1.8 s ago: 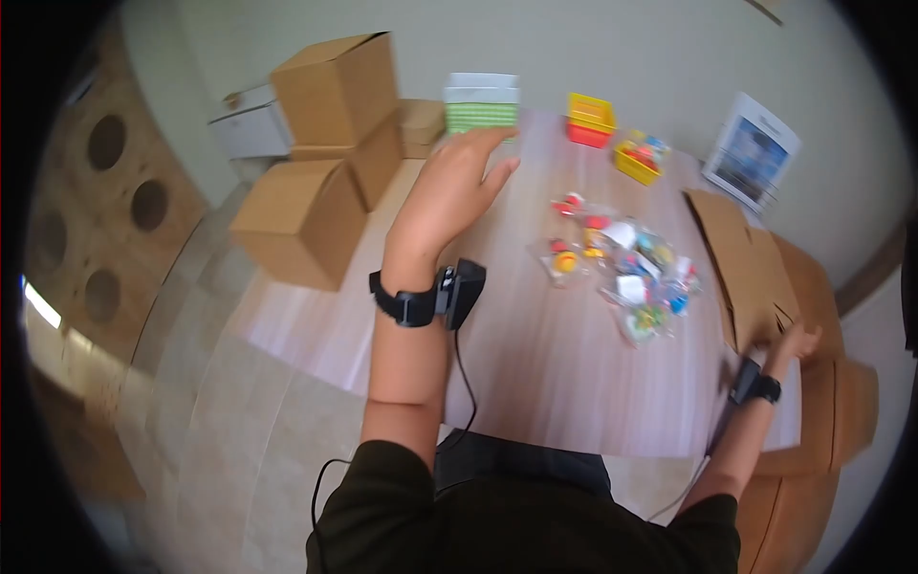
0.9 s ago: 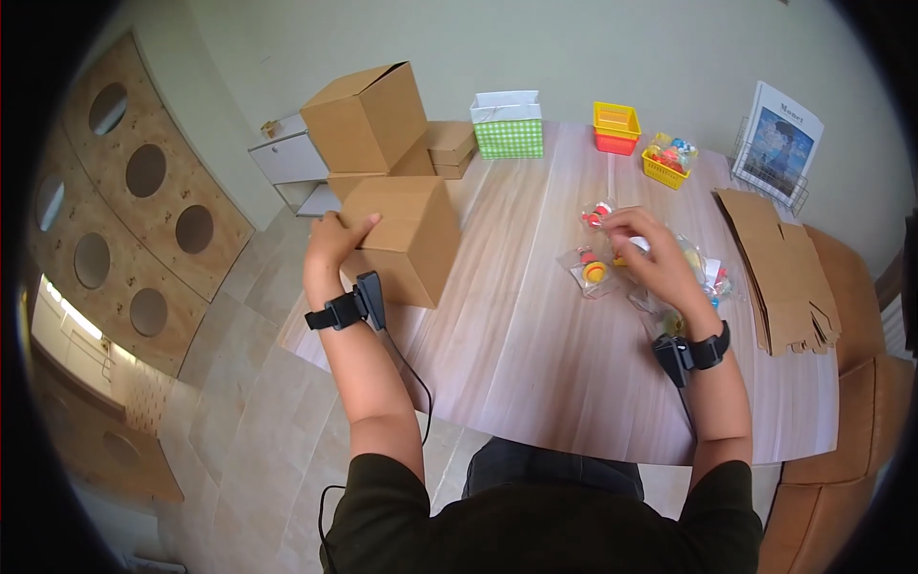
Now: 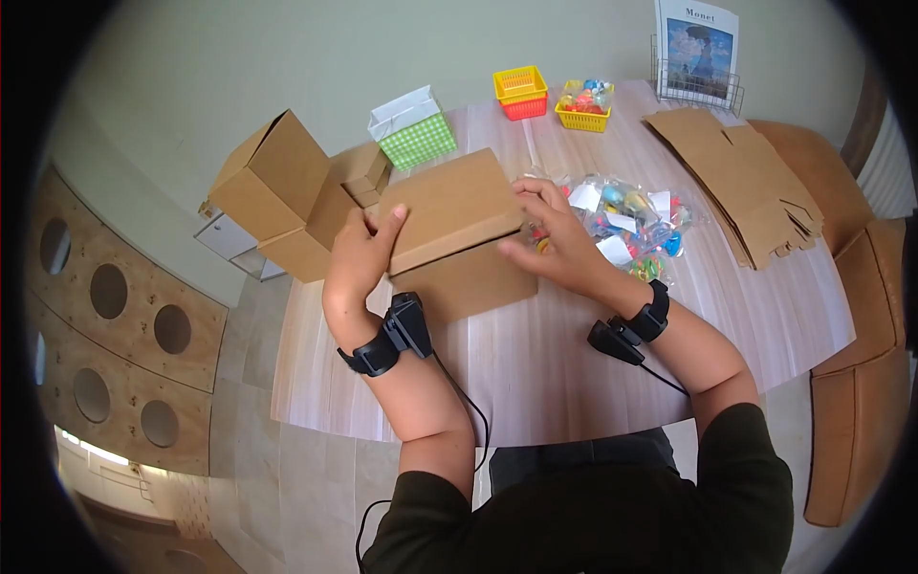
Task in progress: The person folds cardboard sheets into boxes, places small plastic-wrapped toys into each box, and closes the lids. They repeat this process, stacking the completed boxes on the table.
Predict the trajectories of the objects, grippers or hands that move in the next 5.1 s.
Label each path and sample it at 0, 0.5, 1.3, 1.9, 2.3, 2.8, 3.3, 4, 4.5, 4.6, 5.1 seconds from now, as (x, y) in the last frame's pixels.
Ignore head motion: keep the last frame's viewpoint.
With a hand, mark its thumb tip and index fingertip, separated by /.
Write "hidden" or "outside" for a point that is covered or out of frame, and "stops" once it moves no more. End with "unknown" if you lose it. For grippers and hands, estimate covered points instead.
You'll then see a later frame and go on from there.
brown cardboard cube box: (456, 232) (446, 226) (446, 209) (517, 165) (532, 121) (517, 132) (575, 109) (511, 150) (522, 142) (535, 142) (624, 151)
left hand: (407, 207)/(379, 238) (459, 199)/(387, 134) (381, 203)/(368, 161) (408, 166)/(390, 141) (452, 165)/(434, 131) (491, 195)/(453, 143) (501, 354)/(548, 223) (438, 129)/(318, 100) (432, 206)/(389, 208) (432, 201)/(397, 207) (459, 184)/(447, 201)
right hand: (505, 251)/(504, 202) (500, 275)/(484, 219) (506, 268)/(492, 238) (577, 149)/(573, 134) (637, 123)/(615, 113) (646, 126)/(609, 101) (691, 108)/(670, 85) (685, 146)/(624, 104) (627, 232)/(616, 178) (638, 221)/(632, 168) (744, 103)/(738, 75)

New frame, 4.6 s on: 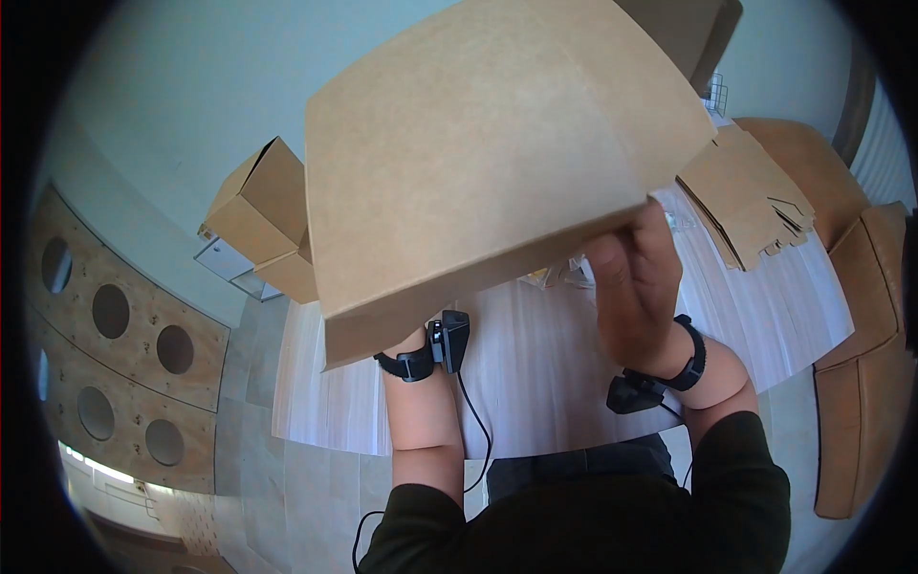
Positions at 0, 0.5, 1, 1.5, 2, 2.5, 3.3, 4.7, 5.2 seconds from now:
brown cardboard cube box: (495, 165) (585, 166) (585, 132) (694, 113) (723, 170) (719, 185) stops
brown cardboard cube box: (261, 201) (261, 201) (261, 201) (261, 201) (261, 201) (261, 201) (271, 203) (499, 151) (535, 181)
brown cardboard cube box: (293, 276) (293, 276) (293, 276) (293, 276) (293, 276) (307, 268) (301, 272) (371, 246) (371, 246)
left hand: (408, 226)/(376, 232) (430, 209)/(420, 225) (522, 225)/(549, 171) (522, 224)/(524, 187) (376, 198)/(370, 178) (264, 264)/(255, 267) (249, 260)/(264, 250) (438, 158)/(405, 131) (495, 186)/(464, 172)
right hand: (587, 239)/(580, 187) (711, 104)/(706, 75) (551, 180)/(526, 158) (718, 148)/(709, 139) (786, 201)/(807, 201) (504, 207)/(494, 195) (327, 250)/(325, 199) (529, 127)/(566, 79) (576, 163)/(600, 137)

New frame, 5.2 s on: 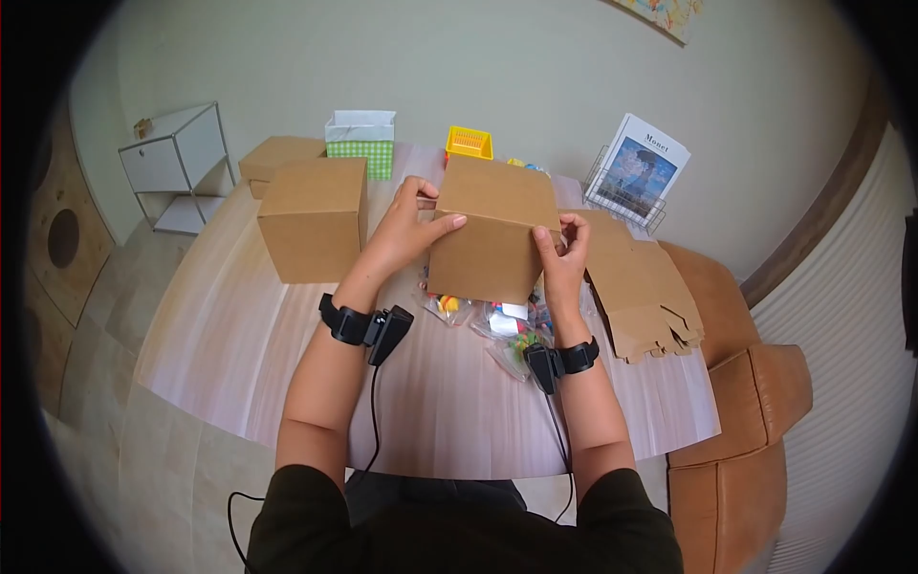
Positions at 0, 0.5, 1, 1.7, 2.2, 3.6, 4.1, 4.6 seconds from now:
brown cardboard cube box: (492, 230) (488, 228) (484, 217) (526, 208) (534, 177) (510, 203) (524, 201) (534, 195)
left hand: (462, 219)/(436, 195) (466, 223)/(453, 192) (439, 211)/(422, 198) (447, 182)/(465, 177) (459, 208)/(468, 176) (385, 196)/(431, 216) (461, 228)/(443, 167) (464, 226)/(457, 180)
right hand: (534, 229)/(559, 216) (515, 245)/(526, 225) (483, 269)/(489, 238) (515, 251)/(524, 233) (607, 224)/(595, 207) (620, 227)/(606, 202) (627, 242)/(610, 213) (646, 239)/(638, 206)

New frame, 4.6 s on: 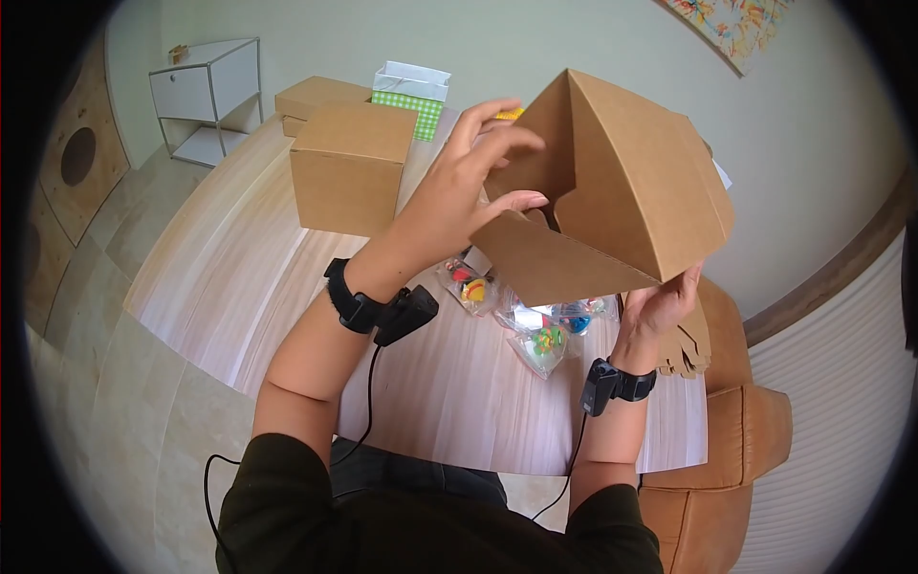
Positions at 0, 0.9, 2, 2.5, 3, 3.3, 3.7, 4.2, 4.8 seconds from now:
brown cardboard cube box: (602, 187) (622, 199) (630, 175) (642, 188) (662, 288) (661, 295) (668, 298) (690, 308) (690, 308)
brown cardboard cube box: (351, 168) (351, 168) (351, 168) (351, 168) (351, 168) (351, 168) (358, 162) (355, 166) (420, 175)
left hand: (534, 202)/(539, 150) (538, 222)/(527, 145) (507, 188)/(558, 126) (562, 283)/(615, 255) (478, 144)/(493, 102) (375, 93)/(373, 61) (314, 101)/(305, 83) (331, 122)/(306, 122) (414, 134)/(382, 121)
right hand: (698, 257)/(695, 223) (718, 270)/(712, 234) (640, 251)/(621, 204) (636, 242)/(660, 211) (680, 320)/(685, 312) (693, 325)/(721, 313) (616, 288)/(611, 274) (565, 220)/(566, 200) (458, 199)/(491, 166)

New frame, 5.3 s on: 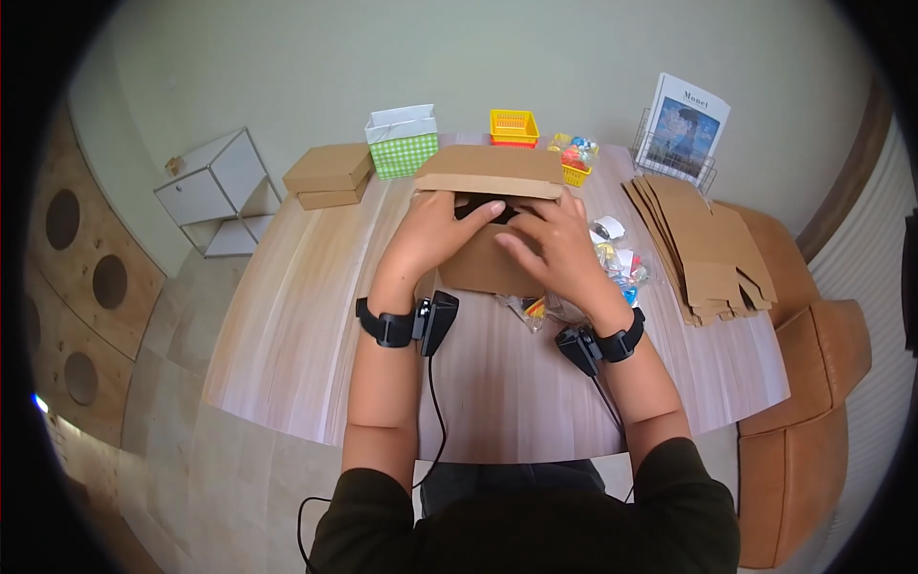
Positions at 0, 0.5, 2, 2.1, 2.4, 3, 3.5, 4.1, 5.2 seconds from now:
brown cardboard cube box: (488, 215) (498, 206) (554, 180) (560, 180) (583, 181) (569, 189) (565, 175) (562, 166) (627, 131)
left hand: (495, 205)/(476, 182) (430, 182)/(418, 166) (526, 199)/(525, 171) (535, 219)/(537, 172) (606, 369)/(633, 262) (532, 209)/(456, 117) (495, 210)/(448, 140) (480, 239)/(462, 198) (563, 235)/(598, 189)
right hand: (506, 240)/(513, 228) (534, 223)/(576, 166) (662, 183)/(633, 163) (668, 182)/(638, 161) (685, 183)/(652, 166) (702, 198)/(660, 167) (697, 233)/(656, 205) (681, 242)/(663, 219) (590, 200)/(577, 180)

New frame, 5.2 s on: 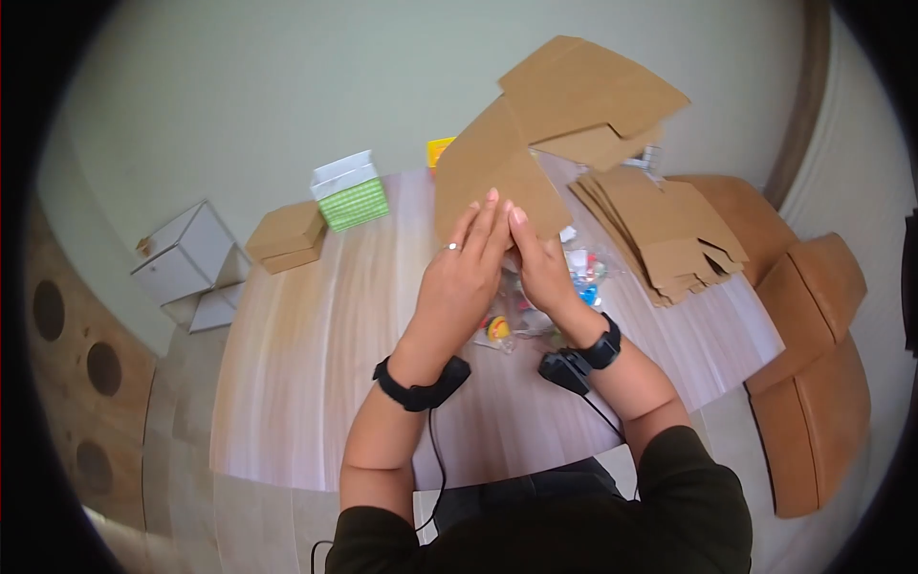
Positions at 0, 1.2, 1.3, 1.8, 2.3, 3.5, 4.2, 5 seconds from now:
brown cardboard cube box: (545, 136) (658, 225) stops
shallow brown cardboard box: (285, 230) (285, 230) (285, 230) (285, 230) (283, 230) (319, 255) (320, 249) (366, 235)
shallow brown cardboard box: (293, 260) (293, 260) (293, 260) (288, 259) (284, 257) (322, 294) stops
left hand: (493, 257)/(512, 205) (374, 241)/(365, 226) (348, 241)/(338, 230) (288, 271)/(270, 270) (274, 273)/(251, 264) (284, 316)/(278, 299) (294, 273)/(286, 267) (320, 257)/(315, 237)
right hand: (509, 218)/(497, 200) (654, 222)/(657, 204) (609, 226)/(605, 211) (400, 292)/(393, 279) (334, 289)/(335, 250) (365, 300)/(378, 268) (358, 255)/(375, 215) (417, 249)/(418, 207)

